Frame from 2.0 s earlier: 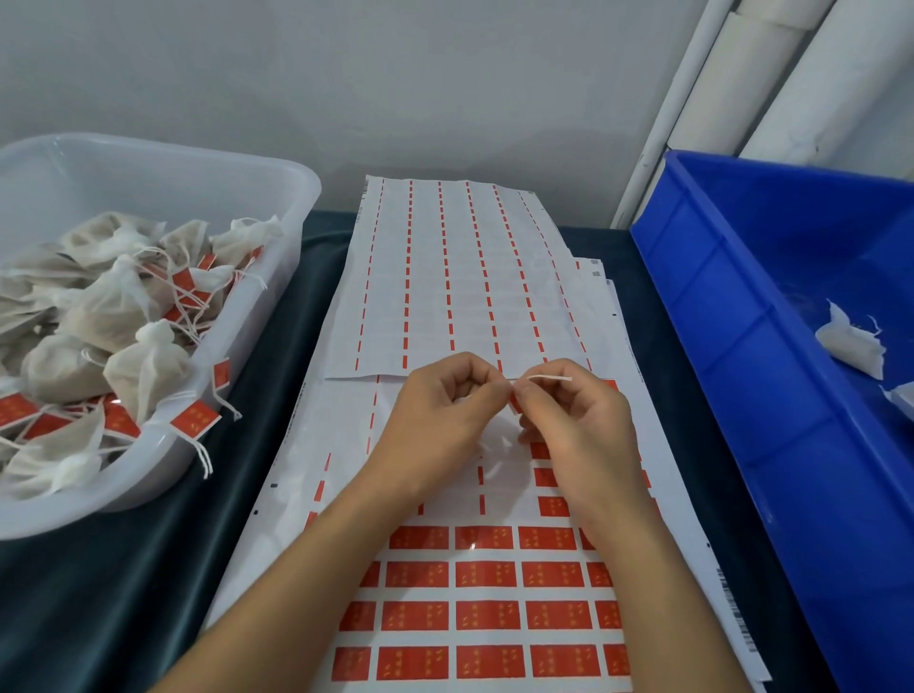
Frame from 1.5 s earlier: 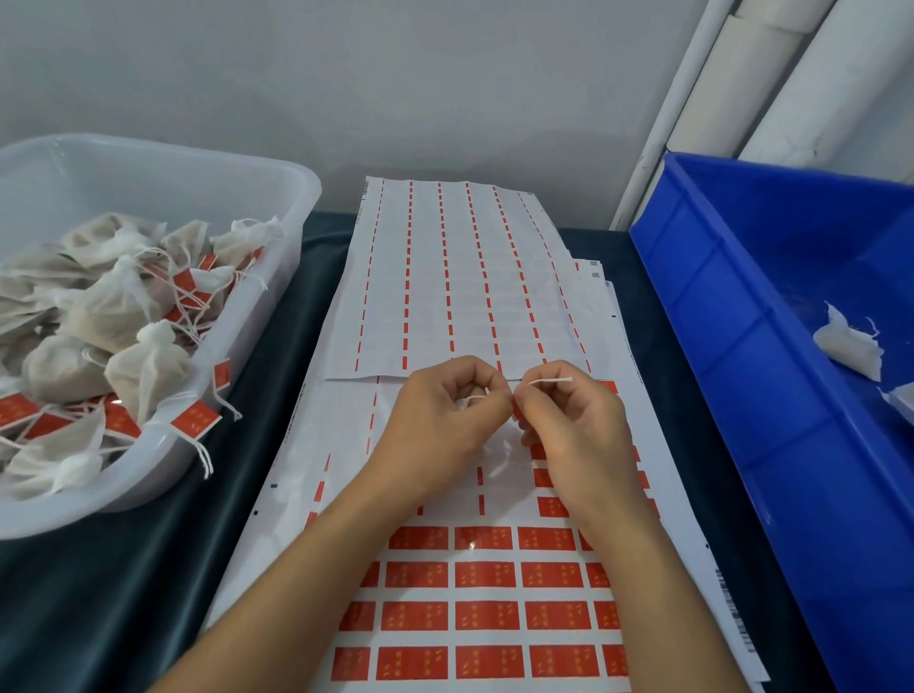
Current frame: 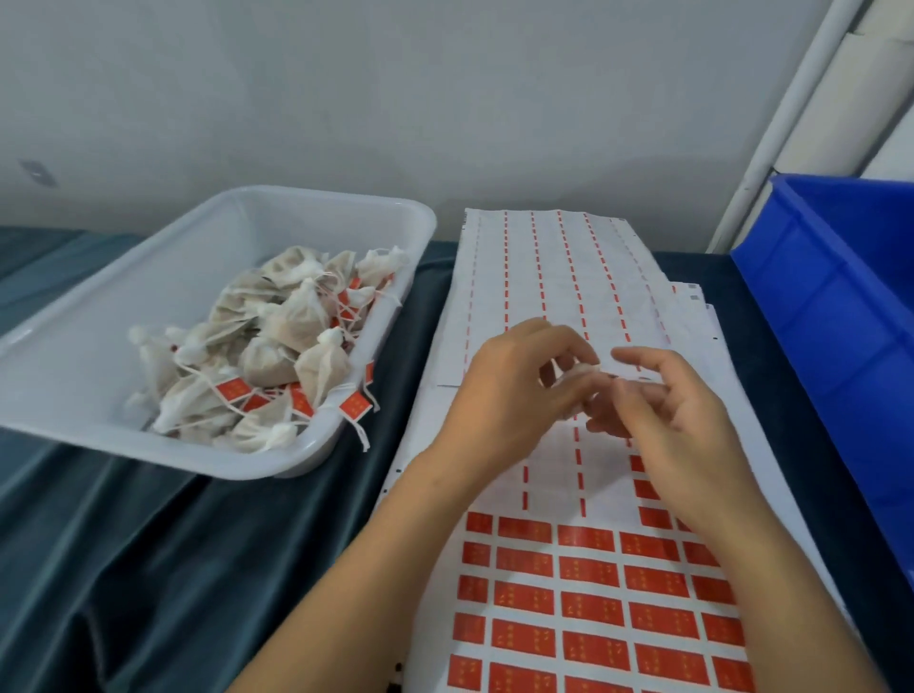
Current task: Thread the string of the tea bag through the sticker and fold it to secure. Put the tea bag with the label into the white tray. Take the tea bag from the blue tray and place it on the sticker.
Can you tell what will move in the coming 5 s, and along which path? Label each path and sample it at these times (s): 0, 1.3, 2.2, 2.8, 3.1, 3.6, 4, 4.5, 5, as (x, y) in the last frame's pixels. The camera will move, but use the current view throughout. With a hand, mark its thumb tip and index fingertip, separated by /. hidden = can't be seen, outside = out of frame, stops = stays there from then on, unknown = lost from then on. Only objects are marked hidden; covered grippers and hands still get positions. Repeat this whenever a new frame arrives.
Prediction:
white tea bag with red label: (574, 400) hidden (373, 258) stops
white tea bag with string: hidden hidden outside hidden hidden hidden hidden hidden (789, 261)
left hand: (600, 365)/(591, 361) (383, 253)/(382, 243) (600, 434)/(599, 414) (716, 476)/(712, 426) (719, 476)/(714, 428) (715, 476)/(708, 432) (714, 475)/(705, 433) (717, 474)/(708, 432) (711, 412)/(688, 363)
right hand: (606, 380)/(609, 345) (416, 296)/(404, 284) (596, 436)/(595, 407) outside outside/(898, 347) (857, 297)/(858, 337) (867, 267)/(831, 309) (856, 250)/(872, 284) (790, 209)/(802, 231)

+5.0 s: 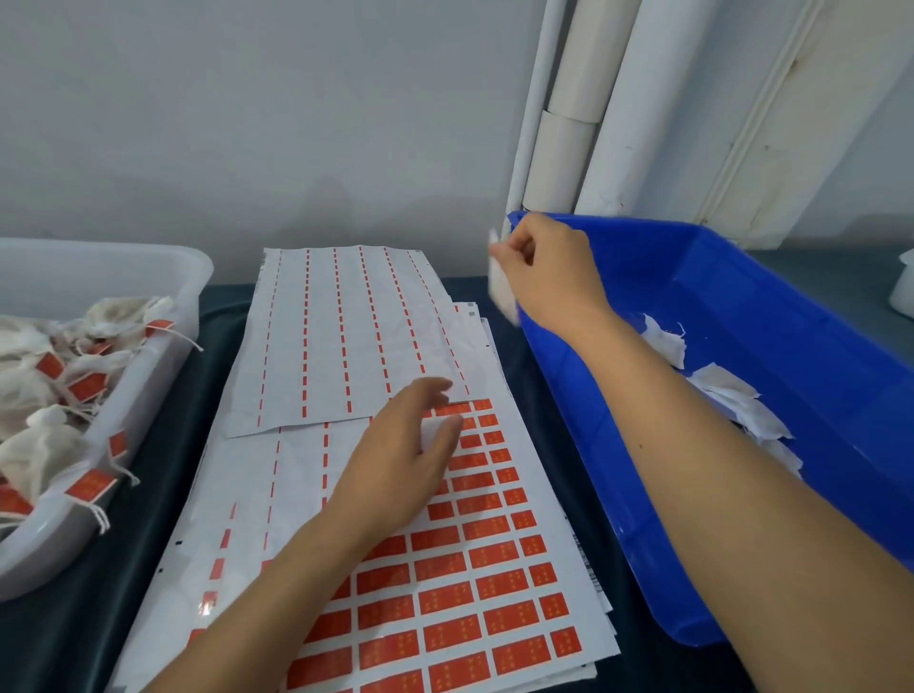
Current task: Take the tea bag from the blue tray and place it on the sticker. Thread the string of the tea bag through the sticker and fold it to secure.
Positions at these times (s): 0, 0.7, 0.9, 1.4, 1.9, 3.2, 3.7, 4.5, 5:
white tea bag with string: (501, 283) (370, 418) (367, 418) (355, 426) (355, 431) (359, 430) (369, 431) (347, 409) (358, 418)
left hand: (459, 411)/(446, 373) (367, 389)/(347, 361) (362, 394)/(365, 370) (363, 399)/(368, 394) (366, 395)/(376, 403) (373, 399)/(390, 419) (365, 397)/(394, 430) (342, 378)/(372, 382) (376, 413)/(380, 439)
right hand: (492, 244)/(504, 260) (379, 380)/(369, 381) (381, 379)/(368, 377) (389, 385)/(384, 386) (397, 388)/(397, 390) (401, 382)/(382, 358) (403, 386)/(398, 385) (376, 408)/(377, 405) (378, 404)/(376, 405)

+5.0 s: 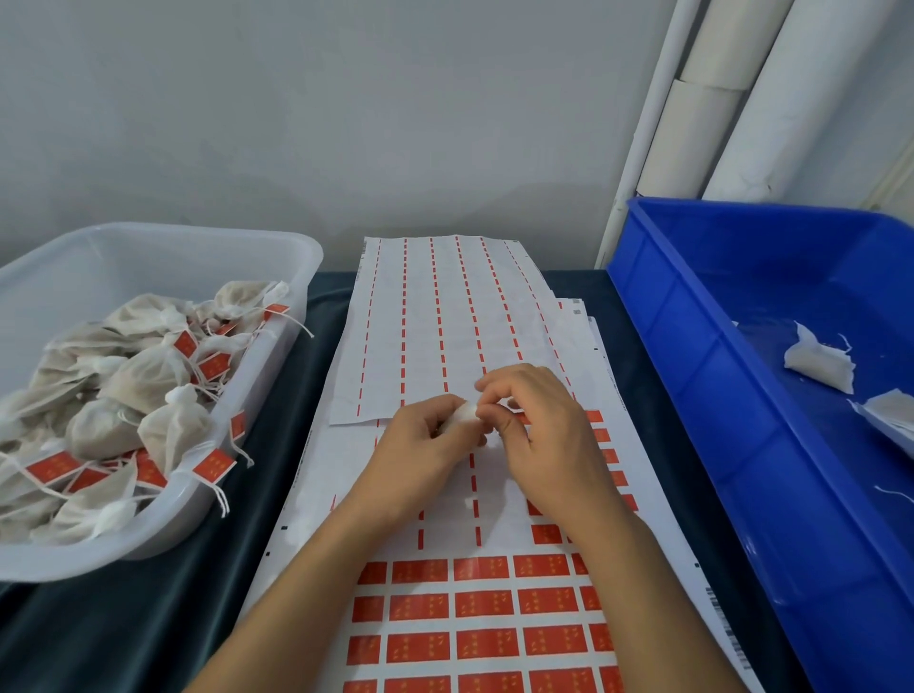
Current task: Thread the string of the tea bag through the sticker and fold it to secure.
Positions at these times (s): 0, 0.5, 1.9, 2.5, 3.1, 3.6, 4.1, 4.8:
white tea bag with string: (463, 419) (463, 426) (449, 412) (453, 419) (446, 408) (445, 409) (451, 411) (460, 416)
left hand: (482, 415)/(485, 444) (482, 417)/(484, 418) (467, 399)/(468, 406) (475, 405)/(480, 422) (464, 389)/(480, 423) (462, 395)/(481, 414) (472, 400)/(489, 417) (471, 400)/(496, 397)
right hand: (484, 406)/(482, 406) (492, 406)/(484, 411) (472, 421)/(472, 412) (486, 407)/(486, 401) (483, 411)/(478, 400) (473, 416)/(478, 393) (475, 411)/(485, 402) (511, 384)/(516, 391)

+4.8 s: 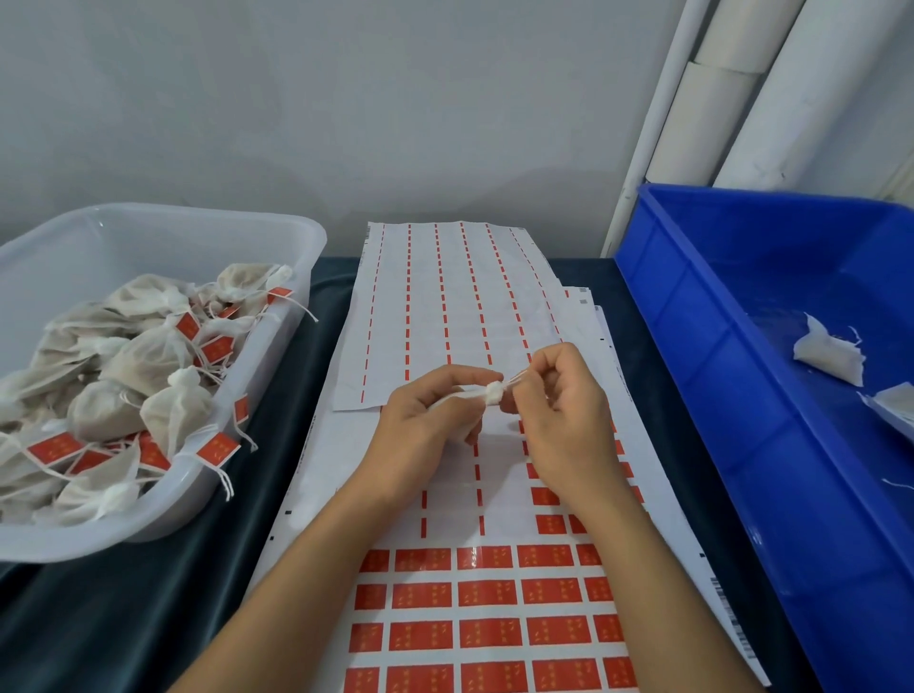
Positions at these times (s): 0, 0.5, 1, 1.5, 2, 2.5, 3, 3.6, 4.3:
white tea bag with string: (466, 403) (465, 404) (469, 408) (472, 419) (487, 429) (471, 438) (479, 452) (487, 466) (490, 468)
left hand: (478, 387)/(503, 385) (474, 394)/(501, 384) (474, 394)/(498, 386) (495, 402)/(510, 411) (523, 412)/(532, 419) (496, 393)/(511, 406) (488, 391)/(501, 399) (496, 398)/(507, 406) (498, 400)/(509, 412)
right hand: (518, 371)/(523, 379) (519, 381)/(513, 383) (510, 374)/(503, 355) (542, 355)/(524, 357) (560, 350)/(550, 359) (559, 333)/(551, 339) (535, 416)/(562, 407) (504, 466)/(546, 446) (513, 460)/(538, 457)

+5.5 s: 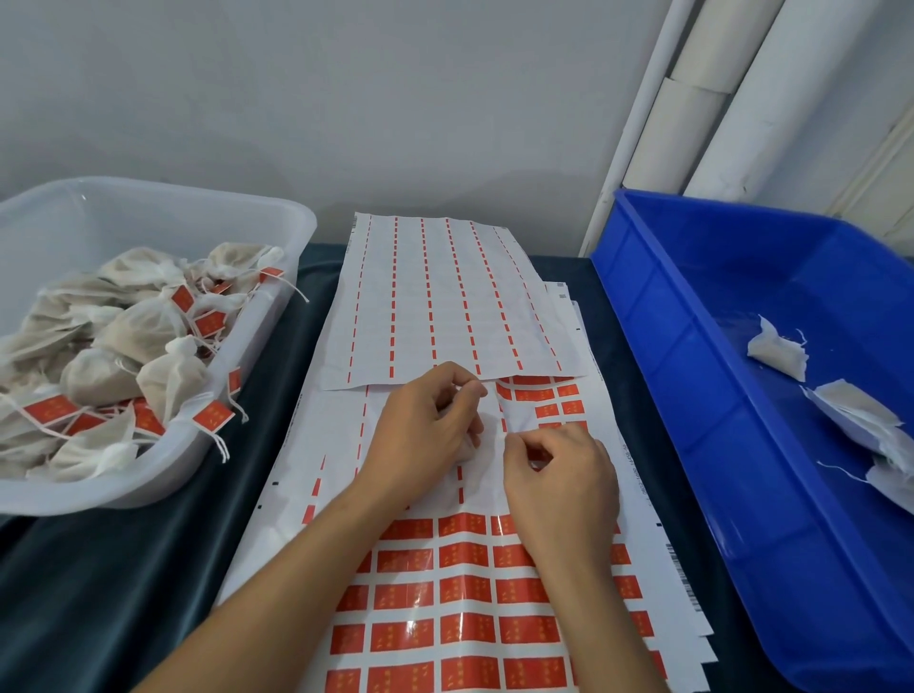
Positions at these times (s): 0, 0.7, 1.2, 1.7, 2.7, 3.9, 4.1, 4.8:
white tea bag with string: (464, 446) (457, 445) (451, 430) (447, 427) (463, 443) stops
red rectangular sticker: (534, 454) (563, 437) (568, 367) (520, 359) (538, 352) (501, 367) (499, 369) (487, 369)
left hand: (473, 380)/(484, 389) (470, 369)/(478, 377) (458, 359)/(471, 369) (456, 356)/(467, 368) (492, 380)/(500, 393) (474, 376)/(483, 386) stops
right hand: (511, 432)/(514, 440) (549, 419)/(548, 433) (587, 347)/(575, 356) (519, 366)/(527, 348) (515, 371)/(535, 339) (507, 369)/(495, 376) (504, 372)/(493, 378) (496, 374)/(490, 376)

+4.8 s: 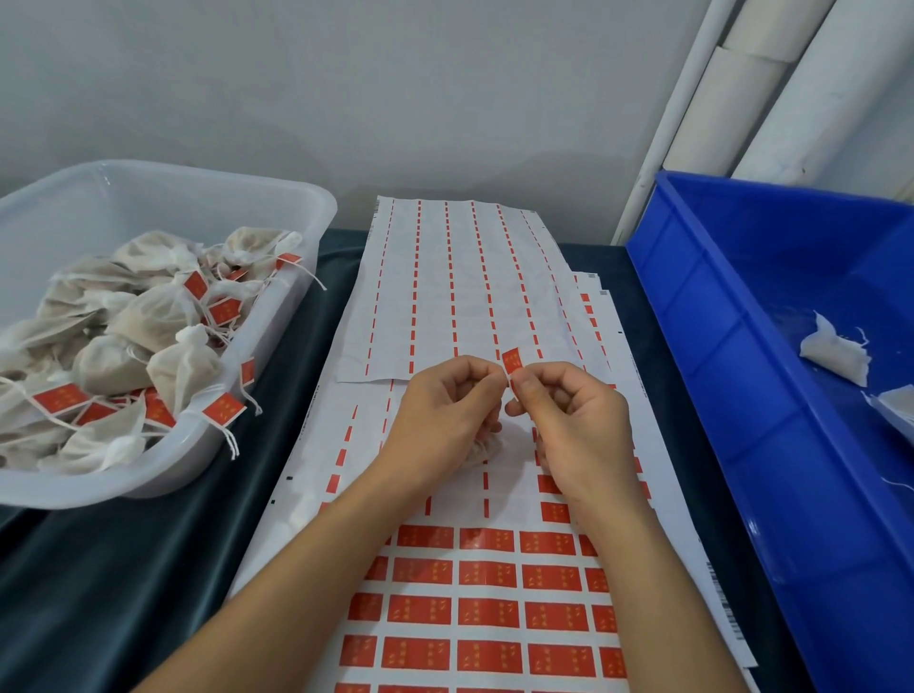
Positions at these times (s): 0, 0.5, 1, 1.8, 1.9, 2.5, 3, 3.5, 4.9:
white tea bag with string: (484, 447) (483, 448) (476, 440) (478, 445) (477, 444) (477, 444) (480, 445) (492, 446) (472, 400)
red rectangular sticker: (513, 366) (510, 366) (505, 367) (509, 377) (508, 376) (505, 376) (503, 374) (528, 369) (532, 384)
left hand: (497, 375)/(509, 389) (497, 373)/(511, 392) (492, 365)/(503, 387) (506, 368)/(506, 390) (506, 369)/(505, 390) (505, 365)/(502, 385) (505, 369)/(503, 388) (505, 376)/(504, 358) (526, 378)/(524, 358)
right hand: (523, 372)/(515, 374) (516, 373)/(521, 372) (548, 353)/(532, 345) (536, 366)/(540, 353) (536, 365)/(542, 354) (559, 353)/(561, 330) (519, 373)/(502, 371) (540, 361)/(534, 370) (557, 355)/(543, 361)

